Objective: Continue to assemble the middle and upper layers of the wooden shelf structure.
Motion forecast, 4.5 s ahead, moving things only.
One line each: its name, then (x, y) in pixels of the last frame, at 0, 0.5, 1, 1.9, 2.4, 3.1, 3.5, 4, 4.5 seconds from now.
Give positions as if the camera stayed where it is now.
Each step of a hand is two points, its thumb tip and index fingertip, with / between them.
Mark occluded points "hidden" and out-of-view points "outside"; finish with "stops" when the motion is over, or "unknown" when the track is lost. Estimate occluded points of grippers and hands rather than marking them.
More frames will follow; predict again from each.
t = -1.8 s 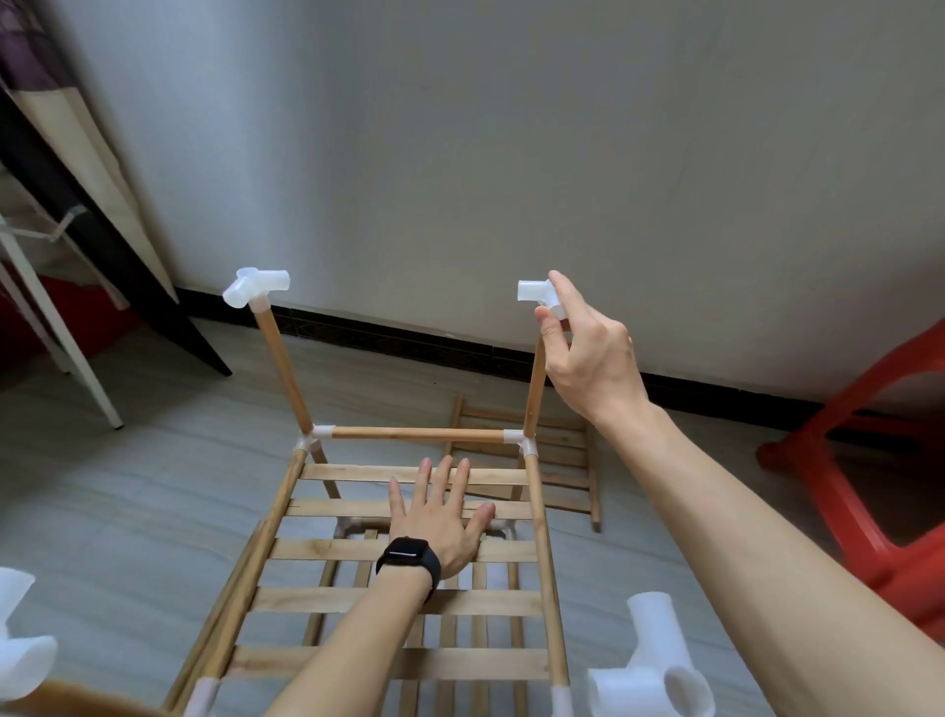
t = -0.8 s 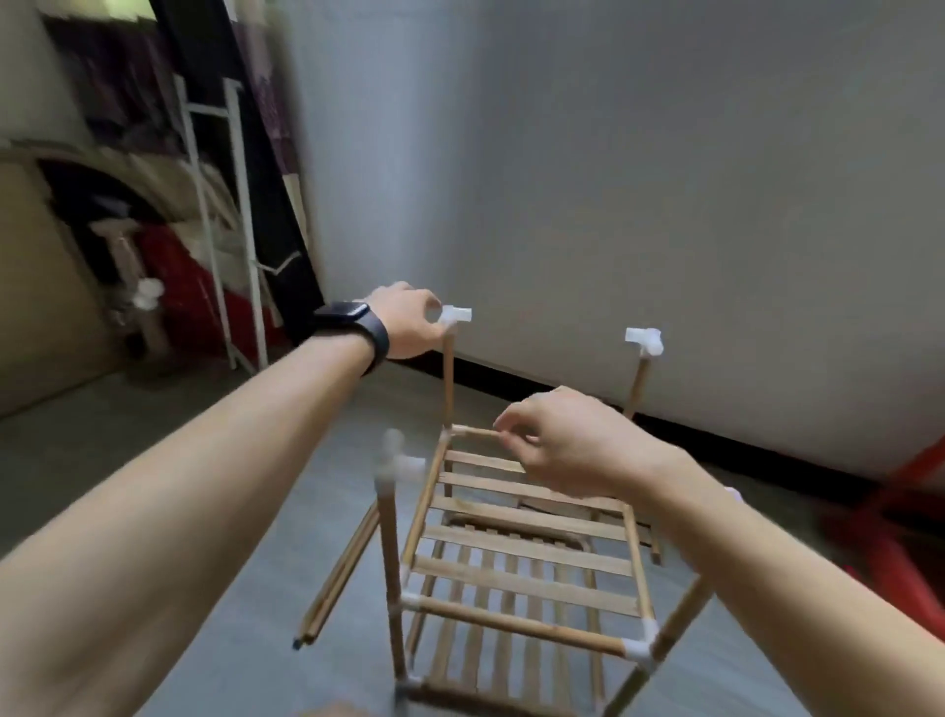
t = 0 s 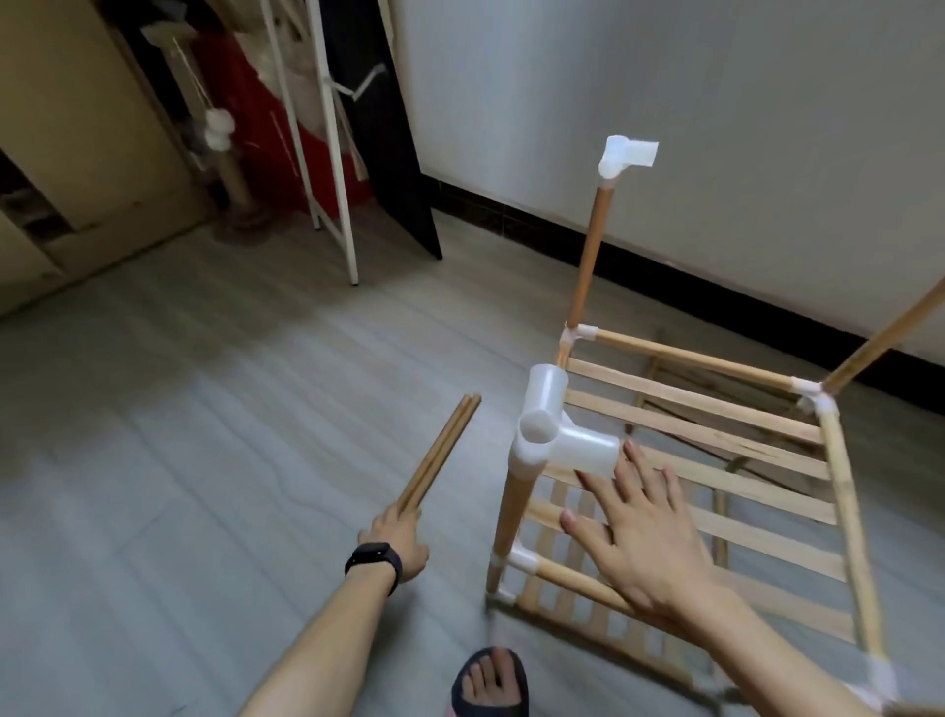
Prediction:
wooden shelf frame with white connectors: (687, 495) (675, 463) (790, 564) (889, 609) (889, 609) (894, 614) (906, 635) (911, 657) (926, 661)
wooden rod: (436, 464) (447, 472) (456, 391) (623, 37) outside (885, 354) (901, 495) (878, 526) (855, 449)
left hand: (424, 545)/(417, 507) (430, 532)/(422, 531) (454, 495)/(456, 488) (552, 279)/(582, 256) (815, 230)/(851, 217) (664, 311)/(688, 324) (689, 368)/(702, 399) (697, 385)/(705, 410) (699, 384)/(687, 416)
right hand: (571, 506)/(579, 449) (567, 517)/(580, 452) (823, 619)/(907, 550) outside unknown

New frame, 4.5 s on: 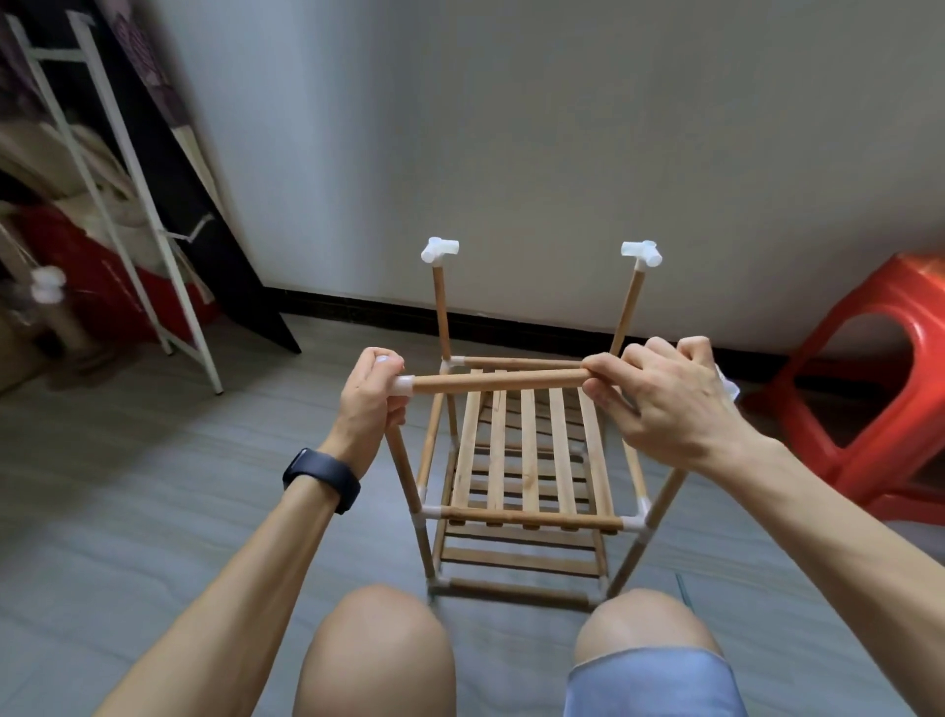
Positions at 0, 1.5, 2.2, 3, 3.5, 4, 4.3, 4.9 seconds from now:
wooden shelf frame with white connectors: (529, 446) (555, 441) (544, 430) (518, 443) (493, 438) (496, 432) (491, 441) (474, 471)
wooden rod: (532, 380) (512, 391) (543, 396) (587, 397) (592, 385) (624, 334) (601, 307) (518, 274)
left hand: (401, 355)/(405, 373) (701, 387)/(698, 372) (414, 355)/(435, 338) (468, 396)/(500, 416) (374, 290)/(367, 275) (355, 361)/(355, 367) (379, 420)/(368, 417) (293, 364)/(303, 367)
right hand: (593, 379)/(591, 374) (717, 364)/(693, 390) (688, 370)/(701, 398) (697, 309)/(682, 330) (551, 376)/(594, 350) (626, 316)/(632, 328) (644, 343)/(642, 342) (544, 449)/(550, 486)

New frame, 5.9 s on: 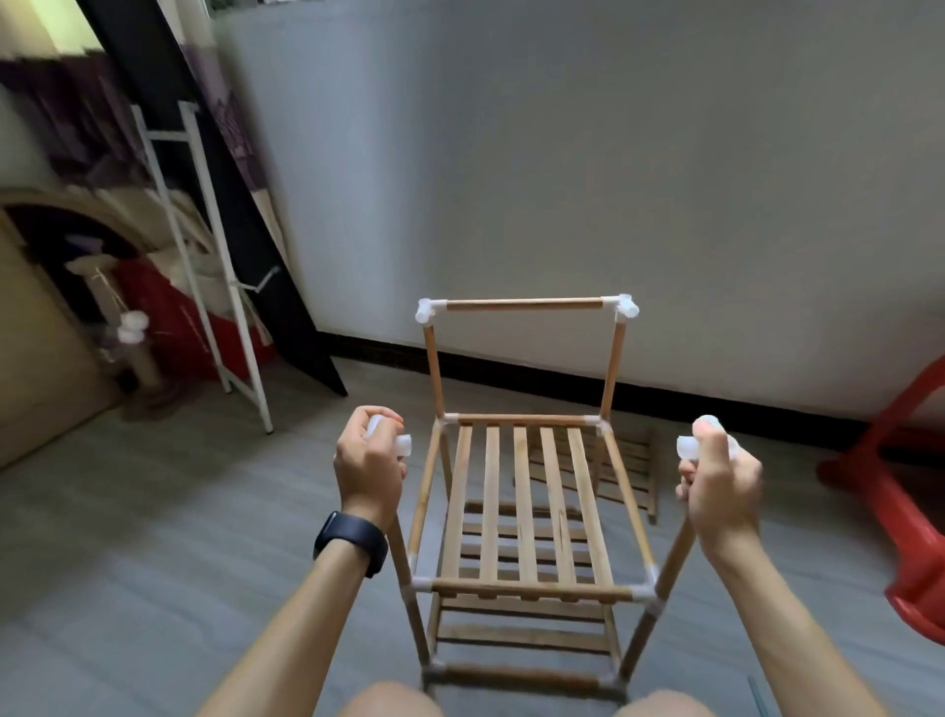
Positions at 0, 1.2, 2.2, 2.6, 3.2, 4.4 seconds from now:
wooden shelf frame with white connectors: (523, 503) (537, 491) (522, 487) (524, 507) (546, 510) (541, 504)
wooden rod: (524, 303) hidden (545, 296) stops
wooden rod: hidden hidden (326, 424) (517, 355) (597, 432) (561, 440)
right hand: (702, 414)/(679, 457) (470, 533)/(474, 494) (457, 511)/(482, 485) (521, 318)/(493, 350) (604, 410)/(570, 430) (554, 418)/(524, 441)

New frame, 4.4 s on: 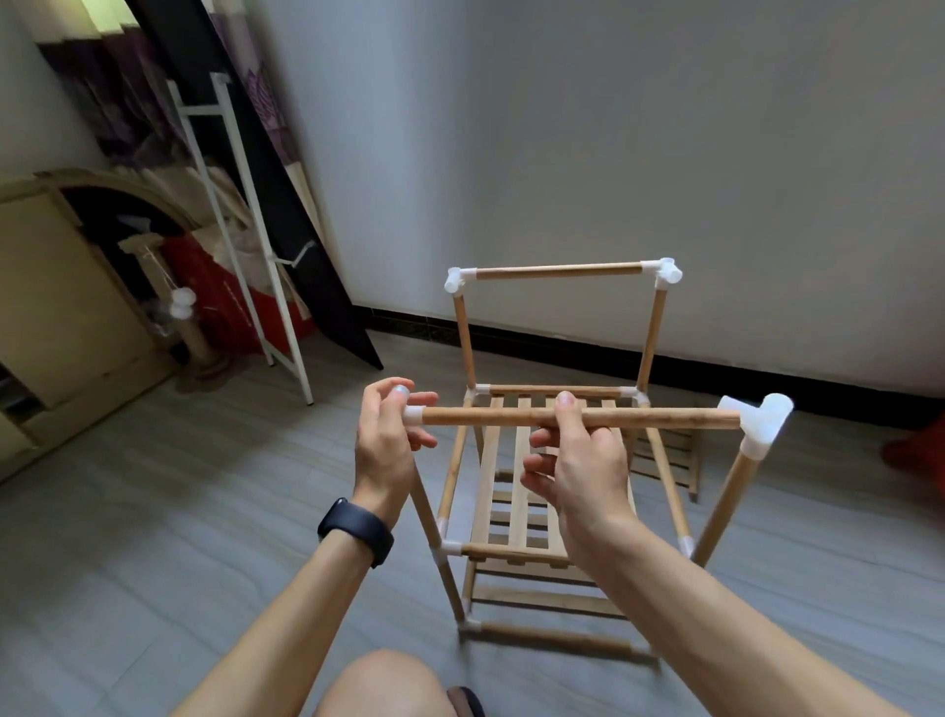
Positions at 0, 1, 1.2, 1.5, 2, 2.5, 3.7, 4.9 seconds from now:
wooden shelf frame with white connectors: (558, 480) (582, 479) (581, 478) (560, 475) (497, 474) (451, 449) (455, 459) (455, 459)
wooden rod: (561, 271) (561, 271) (561, 271) (562, 270) (491, 273) (427, 259) hidden hidden
wooden rod: (579, 417) (512, 427) (513, 428) (545, 430) (461, 427) (436, 381) (495, 331) (495, 331)
slatted wooden shelf panel: (657, 455) (657, 455) (657, 455) (657, 455) (657, 455) (657, 455) (627, 431) (700, 505)
left hand: (395, 388)/(412, 385) (733, 411)/(735, 392) (739, 414)/(728, 403) (458, 376)/(452, 359) (344, 402)/(353, 400) (308, 365)/(303, 351) (627, 660)/(623, 583) (630, 658)/(622, 583)
right hand: (567, 395)/(538, 419) (754, 396)/(738, 434) (739, 393)/(736, 439) (717, 393)/(744, 443) (604, 388)/(615, 417) (549, 333)/(544, 369) (679, 497)/(682, 482) (770, 615)/(789, 595)

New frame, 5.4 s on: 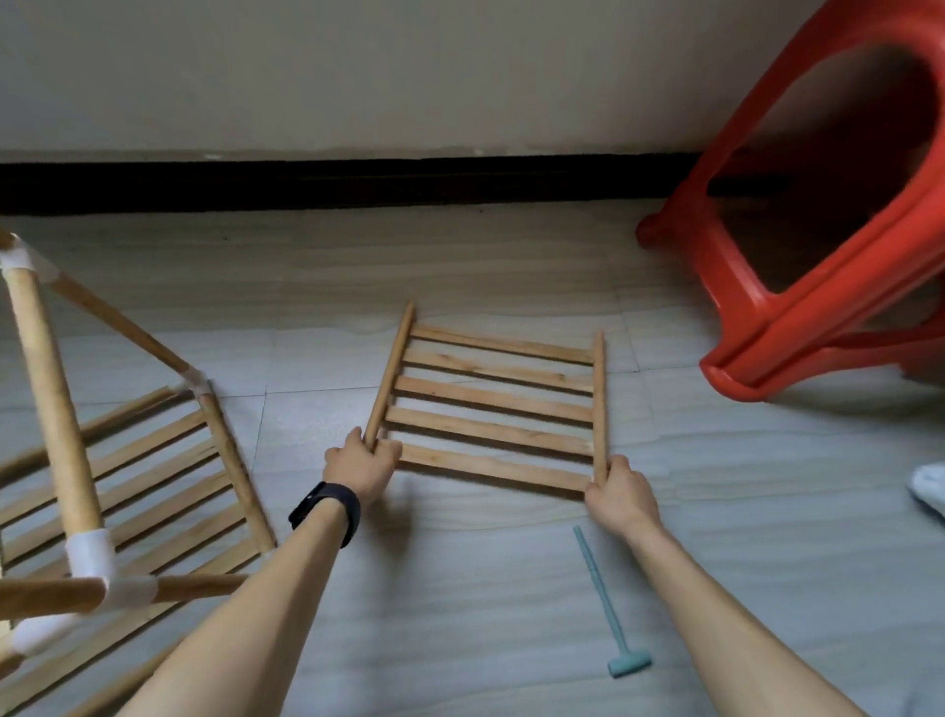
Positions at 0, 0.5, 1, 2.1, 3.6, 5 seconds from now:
wooden shelf frame with white connectors: (44, 488) (44, 488) (44, 488) (44, 488) (377, 374) (380, 379)
wooden rod: outside outside outside outside (375, 283) (385, 280)
slatted wooden shelf panel: (495, 402) (613, 317) hidden hidden hidden hidden
left hand: (394, 444)/(369, 440) (366, 262)/(351, 316) unknown
right hand: (593, 483)/(606, 471) (757, 433)/(753, 448) unknown

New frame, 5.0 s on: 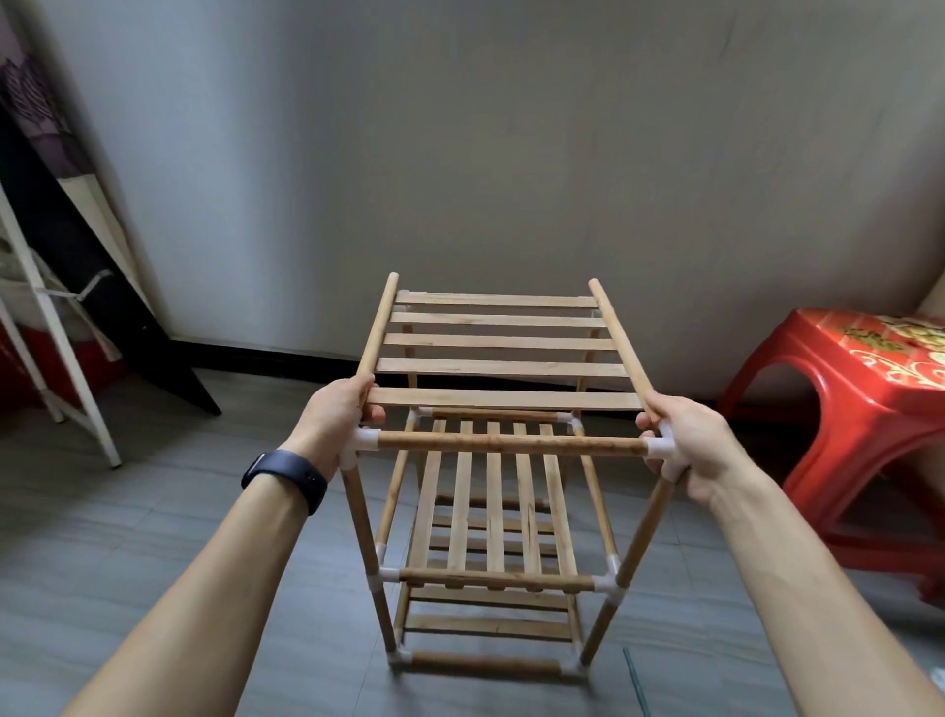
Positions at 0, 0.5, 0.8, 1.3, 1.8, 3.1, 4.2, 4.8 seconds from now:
wooden shelf frame with white connectors: (495, 506) (497, 506) (498, 507) (497, 509) (497, 517) (475, 538) (469, 523) (475, 527)
wooden rod: hidden hidden hidden hidden hidden (375, 312) (346, 389) (353, 391)
wooden rod: (511, 444) (516, 447) (513, 446) (513, 454) (512, 452) (583, 429) (586, 359) (595, 355)
slatted wooden shelf panel: (499, 346) (505, 347) (504, 346) (501, 352) (497, 352) (482, 370) (492, 376) (494, 370)
left hand: (369, 372)/(382, 385) (381, 377)/(386, 392) (379, 377)/(379, 396) (382, 388)/(378, 401) (410, 374)/(376, 351) (539, 486)/(501, 453) (429, 476)/(395, 482) (427, 457)/(412, 481)
right hand: (646, 390)/(632, 408) (655, 381)/(639, 417) (652, 375)/(649, 410) (651, 389)/(635, 413) (636, 383)/(656, 380) (643, 379)/(615, 338) (471, 459)/(517, 473) (478, 446)/(522, 462)

